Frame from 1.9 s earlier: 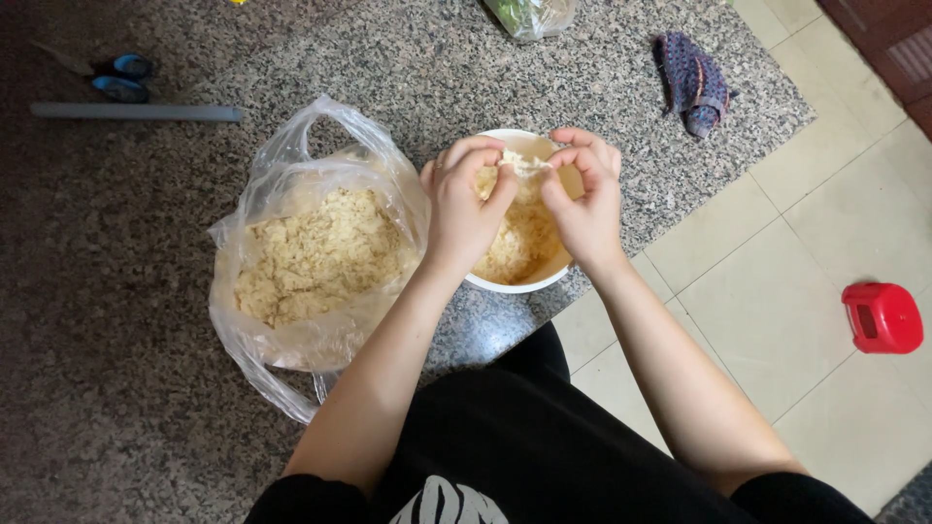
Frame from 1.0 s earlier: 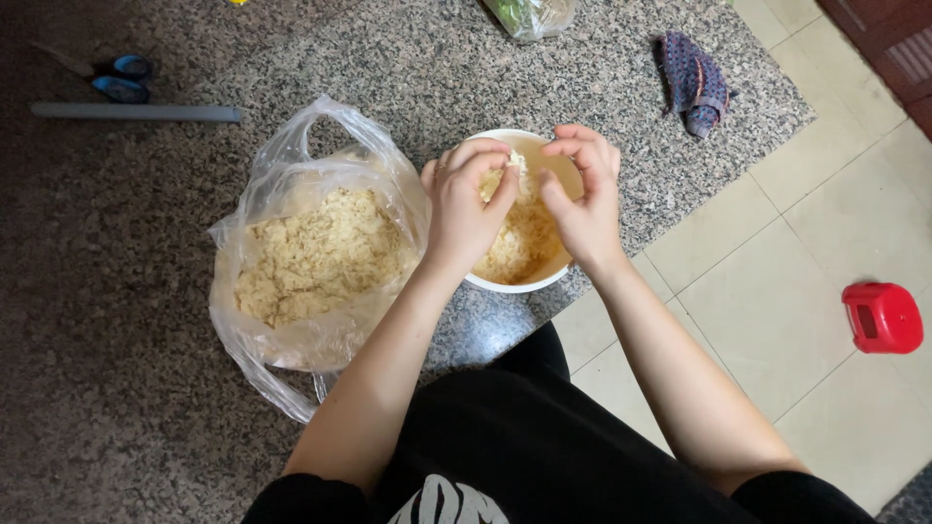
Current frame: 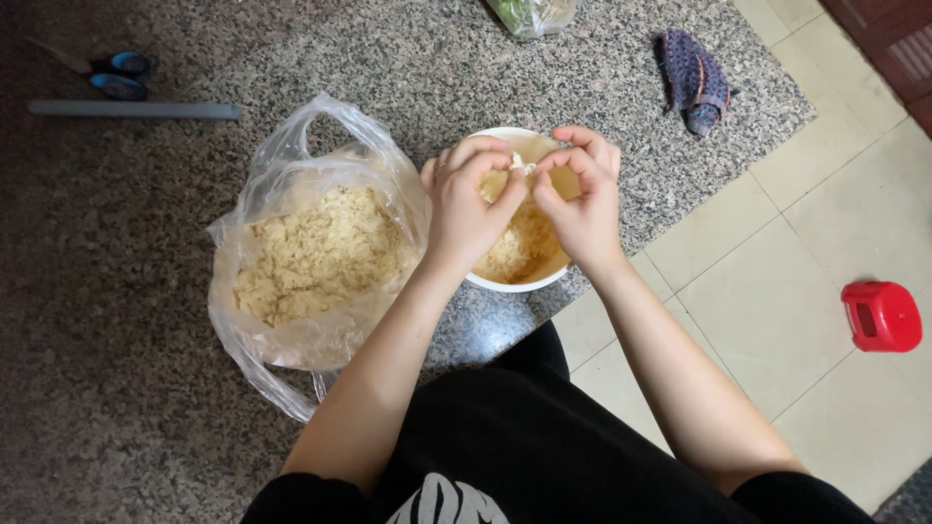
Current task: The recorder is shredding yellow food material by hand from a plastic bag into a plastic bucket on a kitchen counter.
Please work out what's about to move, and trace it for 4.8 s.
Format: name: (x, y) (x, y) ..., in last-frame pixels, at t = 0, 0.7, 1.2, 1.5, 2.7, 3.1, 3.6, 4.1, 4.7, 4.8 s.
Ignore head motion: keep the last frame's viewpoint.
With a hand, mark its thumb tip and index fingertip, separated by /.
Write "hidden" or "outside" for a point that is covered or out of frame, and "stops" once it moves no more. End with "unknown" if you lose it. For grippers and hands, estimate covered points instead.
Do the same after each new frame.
left hand: (519, 176)/(508, 170) (524, 183)/(519, 173) (520, 177)/(513, 170) (515, 170)/(510, 166) (512, 167)/(508, 162) (515, 170)/(511, 165) (519, 170)/(511, 168) (447, 157)/(447, 140) (348, 279)/(345, 271) (359, 266)/(356, 261)

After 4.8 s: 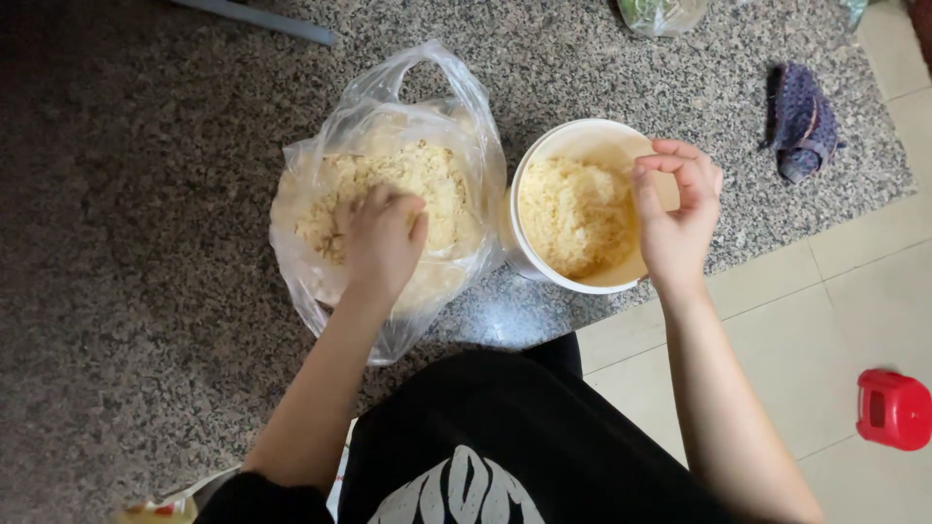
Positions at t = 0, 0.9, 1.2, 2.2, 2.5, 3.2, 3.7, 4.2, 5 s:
pale yellow food piece: hidden (529, 140) (623, 140) (612, 152) (553, 142) (623, 164) (619, 157) (617, 150) (627, 156)
left hand: (423, 220)/(422, 215) (524, 153)/(522, 147) (612, 149)/(604, 141) (611, 162)/(600, 151) (557, 153)/(553, 142) (618, 177)/(608, 169) (614, 160)/(604, 155) stops
right hand: (636, 173)/(641, 170) (641, 172)/(640, 171) (644, 170)/(643, 166) (620, 179)/(628, 175) (630, 179)/(633, 174) (629, 174)/(631, 172) (633, 173)/(635, 174) (665, 170)/(658, 178) (650, 172)/(651, 174)

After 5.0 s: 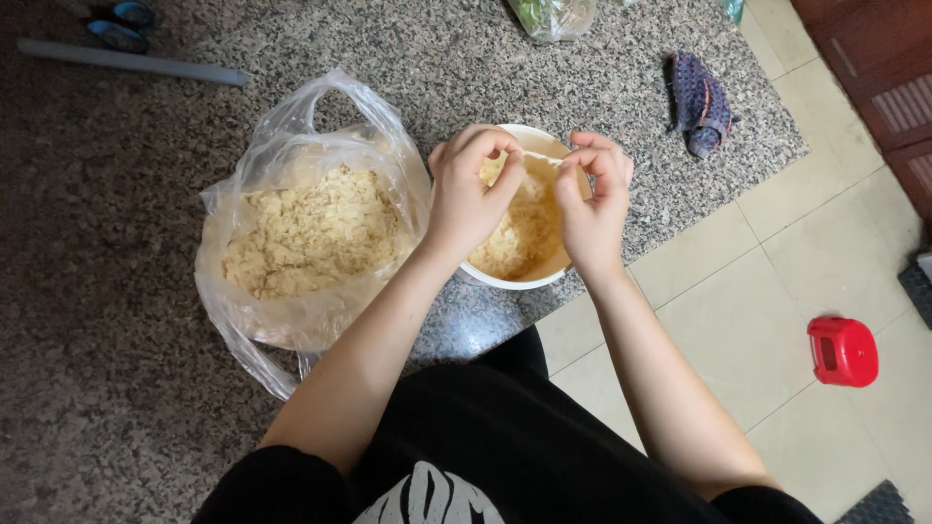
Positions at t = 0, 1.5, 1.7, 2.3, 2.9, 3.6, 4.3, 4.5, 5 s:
left hand: (521, 160)/(513, 157) (526, 176)/(518, 169) (527, 173)/(525, 168) (404, 180)/(394, 162) (346, 242)/(329, 216) (349, 209)/(343, 210) (529, 163)/(524, 151) (521, 156)/(518, 147) (521, 155)/(518, 148)

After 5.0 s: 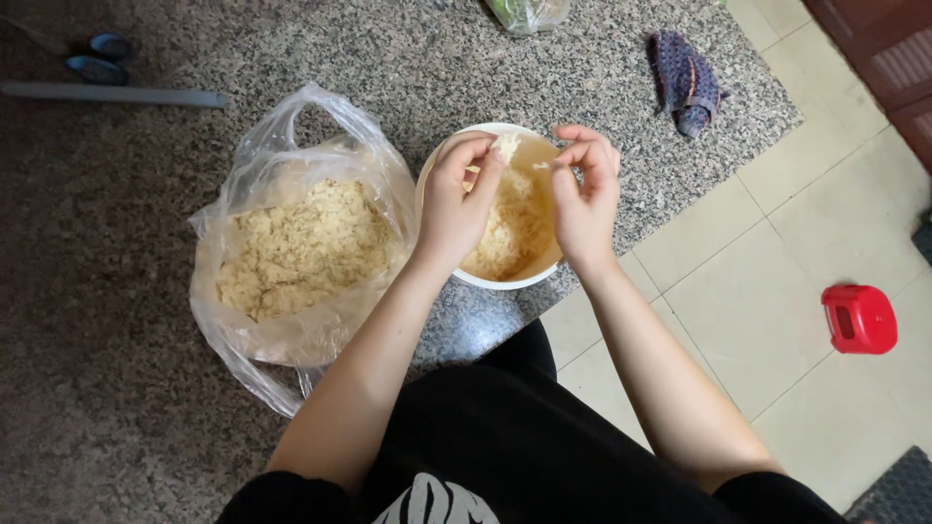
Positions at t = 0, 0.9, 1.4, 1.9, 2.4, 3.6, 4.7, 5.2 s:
pale yellow food piece: (507, 146) (519, 152) (510, 151) (488, 148) hidden hidden hidden hidden
pale yellow food shred: hidden hidden hidden (529, 165) (527, 166) (512, 166) stops
left hand: (501, 155)/(498, 147) (510, 165)/(505, 156) (500, 160)/(494, 153) (482, 160)/(475, 149) (327, 225)/(317, 212) (511, 174)/(501, 172) (506, 179)/(497, 170) (507, 182)/(497, 180)
right hand: (556, 170)/(559, 168) (536, 173)/(546, 161) (549, 169)/(551, 169) (538, 175)/(540, 169) (536, 172)/(536, 169) (524, 179)/(525, 172) (536, 168)/(537, 167) (517, 181)/(519, 174)

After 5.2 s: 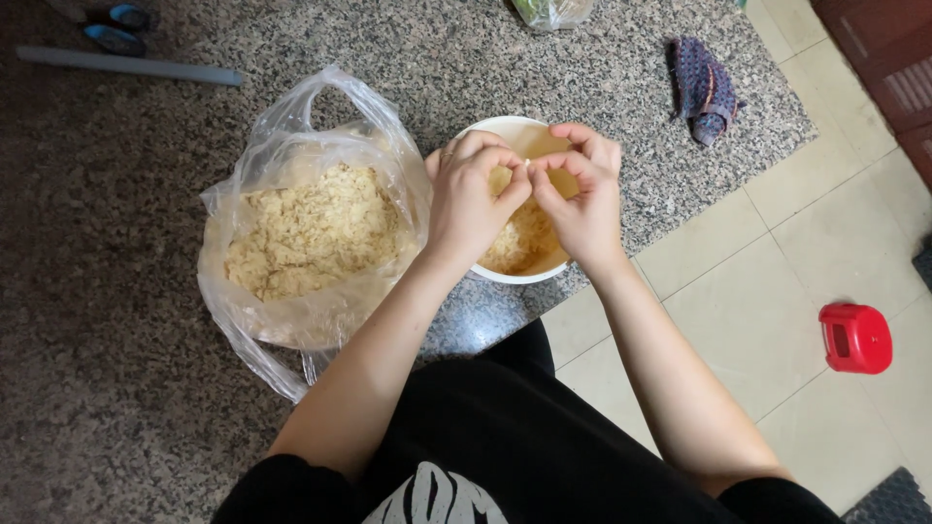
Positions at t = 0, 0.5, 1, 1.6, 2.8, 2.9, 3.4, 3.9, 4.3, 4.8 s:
pale yellow food piece: hidden hidden hidden hidden (489, 149) (524, 148) (534, 146) (522, 142) (540, 151) (541, 154)
left hand: (525, 175)/(515, 172) (519, 173)/(515, 156) (528, 175)/(513, 165) (481, 195)/(482, 179) (482, 159)/(479, 147) (515, 155)/(509, 143) (526, 156)/(522, 150) (516, 147)/(512, 138) (528, 158)/(520, 148) (532, 162)/(526, 152)
right hand: (534, 175)/(537, 168) (550, 169)/(552, 155) (547, 161)/(552, 159) (549, 166)/(543, 164) (547, 164)/(546, 161) (548, 163)/(549, 160) (543, 169)/(544, 160) (560, 161)/(571, 161) (558, 165)/(562, 163) (553, 168)/(559, 164)

